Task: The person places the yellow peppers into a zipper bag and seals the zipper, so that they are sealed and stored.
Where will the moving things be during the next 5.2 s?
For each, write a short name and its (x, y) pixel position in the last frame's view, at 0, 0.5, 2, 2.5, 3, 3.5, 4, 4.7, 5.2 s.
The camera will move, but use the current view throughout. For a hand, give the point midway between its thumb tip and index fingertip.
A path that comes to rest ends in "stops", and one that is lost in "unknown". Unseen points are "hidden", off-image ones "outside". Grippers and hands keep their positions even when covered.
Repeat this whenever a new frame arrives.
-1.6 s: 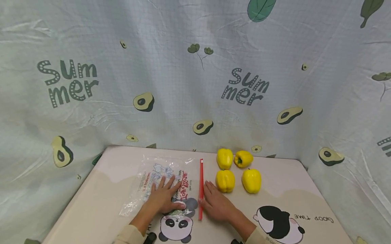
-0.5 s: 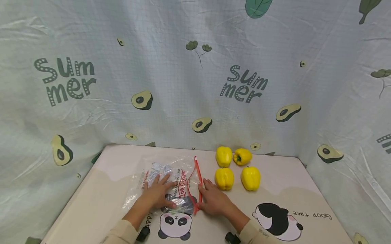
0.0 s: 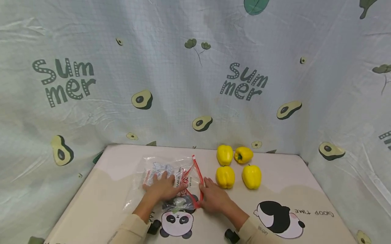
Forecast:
yellow bell pepper: (225, 176) (225, 176) (225, 176) (225, 176) (224, 176) (224, 176) (223, 177) (217, 179) (212, 179)
right hand: (195, 194) (195, 194) (202, 181) (214, 170) (224, 171) (224, 175) (223, 176) (218, 177) (213, 177)

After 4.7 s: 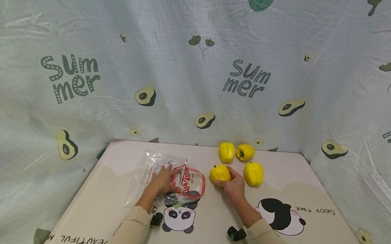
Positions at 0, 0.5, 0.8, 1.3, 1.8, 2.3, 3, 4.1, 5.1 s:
yellow bell pepper: (220, 175) (215, 175) (213, 176) (210, 178) (208, 178) (202, 179) (190, 181) (190, 172) (187, 168)
right hand: (220, 173) (215, 174) (213, 174) (209, 176) (207, 176) (201, 177) (188, 179) (188, 171) (187, 170)

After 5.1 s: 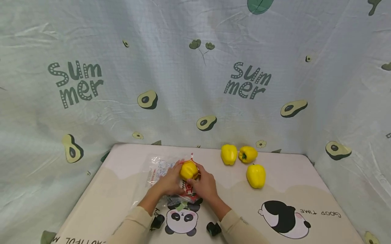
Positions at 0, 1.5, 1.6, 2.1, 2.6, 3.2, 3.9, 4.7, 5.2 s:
yellow bell pepper: (189, 170) (188, 167) (188, 166) (186, 165) (186, 165) (184, 162) stops
right hand: (189, 172) (190, 167) (190, 165) (189, 166) (188, 165) (190, 163) (212, 159) (251, 160) (259, 170)

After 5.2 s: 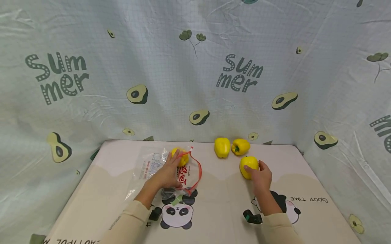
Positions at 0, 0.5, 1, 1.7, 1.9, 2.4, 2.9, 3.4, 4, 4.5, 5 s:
yellow bell pepper: (249, 167) (247, 166) (240, 165) (228, 166) (224, 166) (217, 167) (207, 168) (196, 169) (191, 167) (189, 166) (188, 162)
right hand: (251, 163) (249, 167) (242, 166) (229, 167) (226, 167) (217, 168) (207, 169) (196, 169) (191, 168) (188, 168) (189, 165)

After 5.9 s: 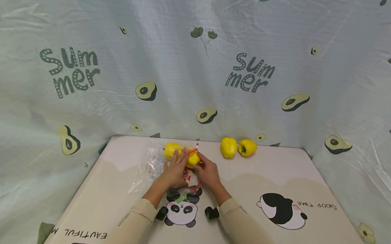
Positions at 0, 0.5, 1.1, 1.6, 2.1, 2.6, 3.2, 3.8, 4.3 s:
yellow bell pepper: (191, 158) (189, 157) (186, 154) (186, 153) (183, 153) stops
right hand: (192, 159) (192, 160) (192, 156) (192, 156) (190, 157) (198, 157) (223, 149) (230, 151) (228, 151)

